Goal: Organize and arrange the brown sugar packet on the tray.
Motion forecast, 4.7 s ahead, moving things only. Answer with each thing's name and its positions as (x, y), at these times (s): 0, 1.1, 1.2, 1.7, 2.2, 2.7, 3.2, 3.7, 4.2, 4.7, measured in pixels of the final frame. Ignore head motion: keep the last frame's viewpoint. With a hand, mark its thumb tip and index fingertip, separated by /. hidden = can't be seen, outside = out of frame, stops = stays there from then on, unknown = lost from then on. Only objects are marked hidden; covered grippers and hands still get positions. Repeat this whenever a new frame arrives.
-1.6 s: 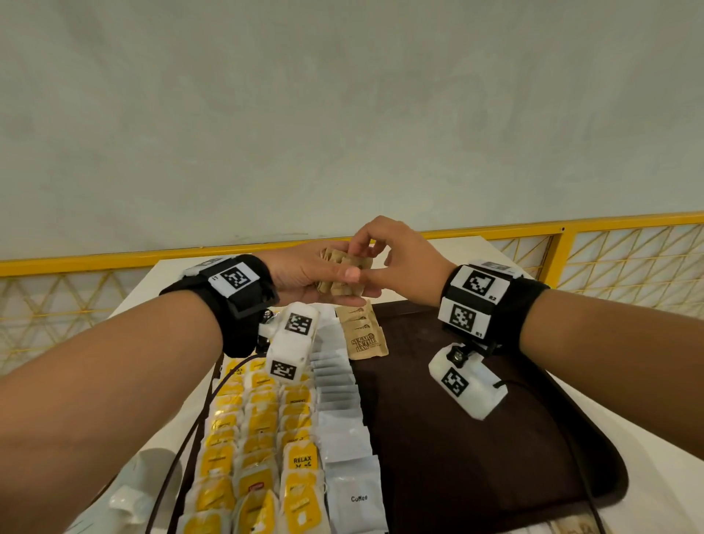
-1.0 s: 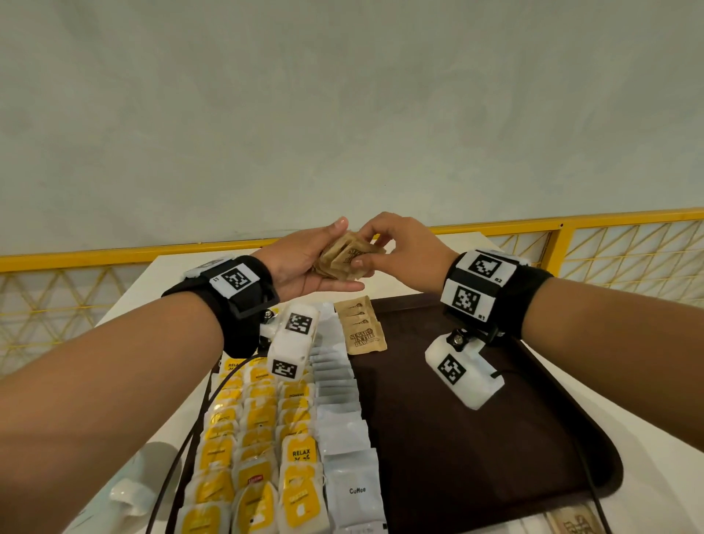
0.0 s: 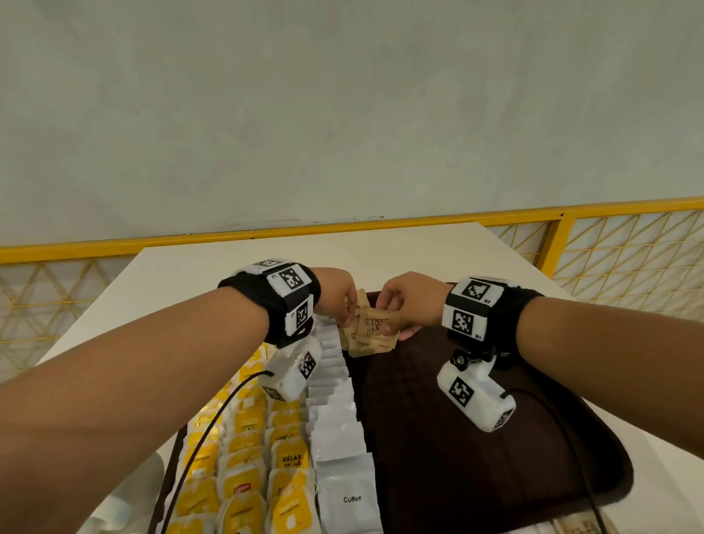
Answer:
small stack of brown sugar packets: (372, 329) (362, 344) (362, 344) (364, 349) (368, 295) (374, 342) (373, 357) (377, 370) (378, 380) (377, 383)
left hand: (349, 317)/(350, 319) (345, 322)/(348, 322) (345, 323)/(348, 323) (358, 276)/(373, 249) (382, 268)/(392, 271) (355, 338)/(358, 332) (347, 335)/(356, 332) (355, 338)/(362, 338) (355, 338)/(362, 342) (350, 343)/(351, 341)
right hand: (384, 331)/(379, 315) (382, 342)/(373, 323) (380, 343)/(372, 324) (362, 293)/(370, 283) (365, 283)/(363, 280) (373, 341)/(378, 344) (382, 356)/(387, 347) (395, 372)/(394, 355) (387, 350)/(398, 359) (390, 358)/(388, 339)

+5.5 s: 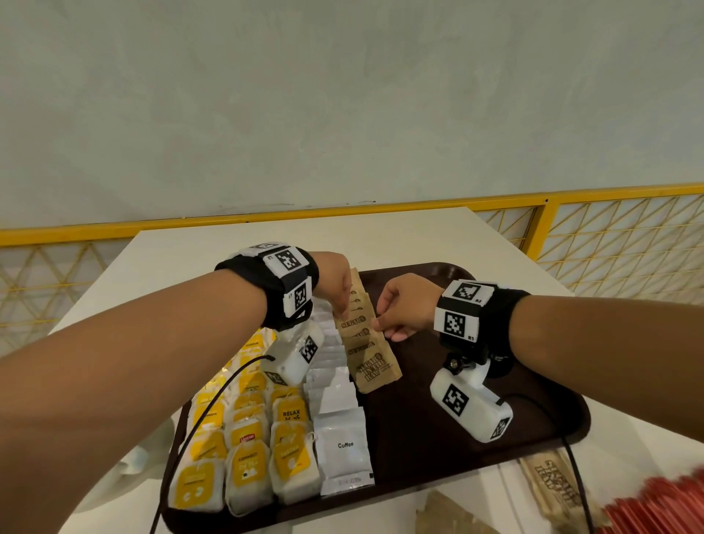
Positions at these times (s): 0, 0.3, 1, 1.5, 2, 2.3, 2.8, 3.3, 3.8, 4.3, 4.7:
large bunch of brown sugar packets: (451, 516) (451, 516) (451, 516) (451, 516) (451, 516) (451, 516) (451, 516) (451, 516) outside outside outside
left hand: (348, 313)/(343, 309) (350, 319)/(345, 314) (351, 323)/(350, 318) (336, 297)/(329, 292) (328, 293)/(322, 288) (323, 290)/(315, 285) (322, 290)/(313, 284) (329, 378)/(328, 381) outside outside outside
right hand: (372, 327)/(379, 322) (382, 328)/(380, 315) (380, 334)/(383, 320) (387, 353)/(385, 328) (382, 314)/(385, 315) (373, 306)/(368, 303) (368, 296)/(356, 288) (432, 473)/(419, 446) outside/(398, 514) outside outside

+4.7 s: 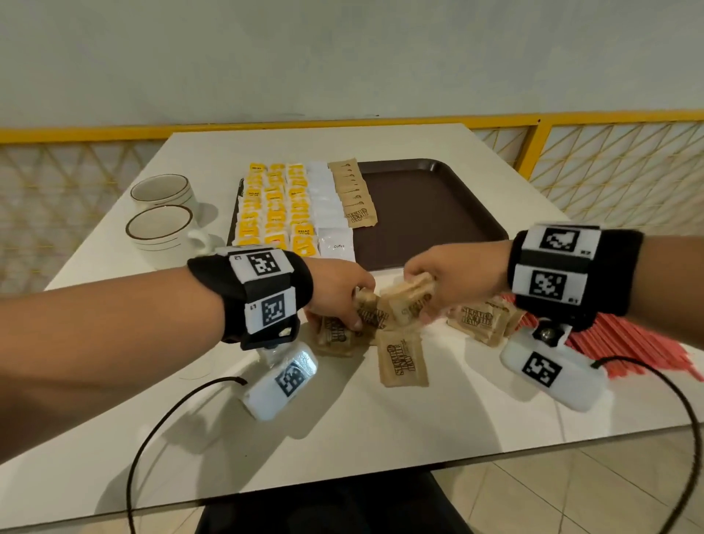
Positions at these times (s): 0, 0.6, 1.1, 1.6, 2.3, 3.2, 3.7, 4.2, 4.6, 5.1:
large bunch of brown sugar packets: (387, 310) (392, 298) (403, 306) (362, 301) (338, 90) (398, 95) (367, 104) (369, 113) (385, 98) (376, 102)
left hand: (363, 326)/(365, 308) (363, 326)/(373, 308) (363, 327)/(360, 312) (348, 300)/(348, 285) (313, 63)/(315, 64) (312, 99)/(296, 75) (332, 72)/(373, 71) (317, 74)/(330, 82) (294, 84)/(295, 79) (308, 83)/(318, 95)
right hand: (417, 323)/(416, 305) (405, 307)/(375, 297) (403, 303)/(389, 308) (393, 376)/(379, 333) (379, 79)/(371, 73) (384, 80)/(379, 71) (349, 88)/(346, 82) (353, 116)/(353, 98) (380, 82)/(382, 72) (362, 94)/(361, 82)

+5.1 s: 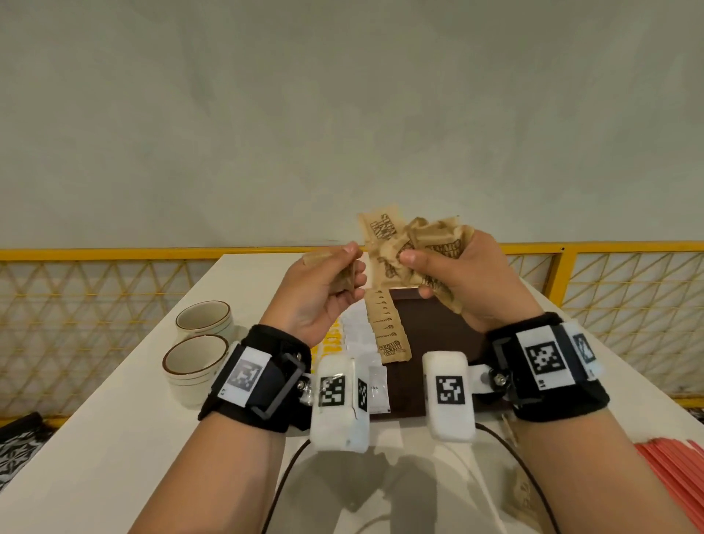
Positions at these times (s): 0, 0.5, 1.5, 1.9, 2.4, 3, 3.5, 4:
large bunch of brown sugar packets: (412, 253) (404, 293) (414, 277) (410, 272) (383, 301) (392, 290) (389, 279) (372, 270)
left hand: (353, 243)/(361, 253) (399, 290)/(413, 304) (382, 266)/(381, 282) (338, 248)/(337, 255) (351, 253)/(396, 301) (374, 269)/(395, 289) (357, 256)/(384, 272) (361, 255)/(358, 238)
right hand: (402, 257)/(402, 246) (396, 300)/(393, 289) (407, 268)/(404, 257) (393, 278)/(386, 273) (393, 305)/(392, 292) (401, 282)/(400, 269) (399, 264)/(397, 261) (369, 268)/(364, 266)

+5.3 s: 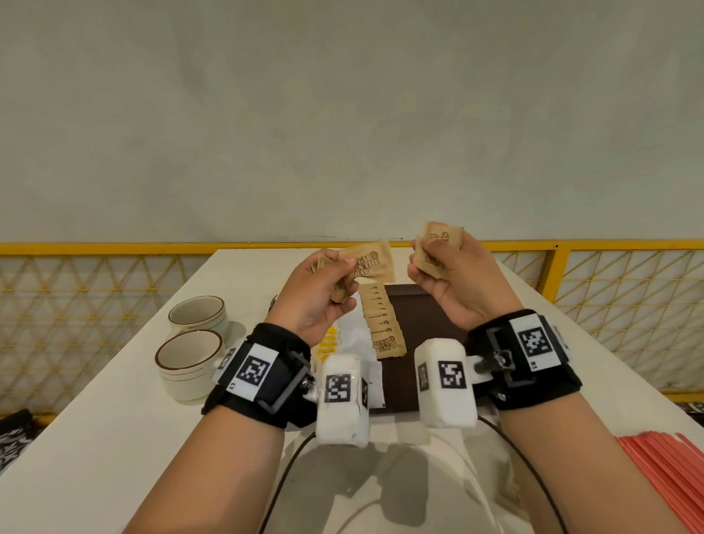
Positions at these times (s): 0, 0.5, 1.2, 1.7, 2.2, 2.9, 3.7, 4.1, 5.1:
large bunch of brown sugar packets: (363, 268) (375, 270) (375, 291) (386, 286) (385, 280) (376, 291) (363, 302) (361, 305) (371, 297)
left hand: (354, 260)/(345, 263) (350, 246)/(371, 256) (373, 267)/(389, 279) (392, 284)/(389, 279) (375, 271)/(371, 273) (377, 299)/(381, 275) (344, 248)/(389, 282) (343, 247)/(393, 297) (374, 261)/(394, 286)
right hand: (424, 236)/(423, 229) (386, 259)/(390, 256) (376, 293)/(381, 293) (398, 257)/(397, 252) (389, 254)/(391, 257) (410, 264)/(398, 259) (355, 286)/(357, 261) (354, 331)/(343, 276) (351, 314)/(353, 288)

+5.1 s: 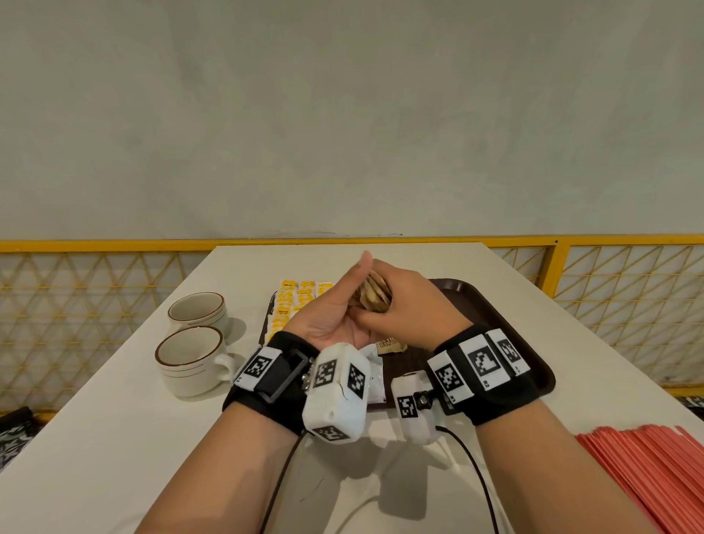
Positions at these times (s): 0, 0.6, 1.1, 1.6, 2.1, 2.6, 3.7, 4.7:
large bunch of brown sugar packets: (372, 292) (368, 299) (368, 296) (370, 301) (376, 291) (413, 324) (405, 353) (399, 361)
left hand: (375, 256)/(395, 282) (393, 310)/(404, 272) (387, 298)/(403, 278) (383, 302)/(405, 286) (372, 267)/(381, 265) (398, 318)/(397, 319) (381, 327)/(380, 330) (387, 333)/(386, 333)
right hand: (352, 309)/(353, 283) (391, 302)/(373, 268) (379, 301)/(366, 275) (379, 311)/(373, 288) (386, 291)/(390, 283) (420, 323)/(418, 313) (415, 353)/(408, 334) (415, 360)/(408, 337)

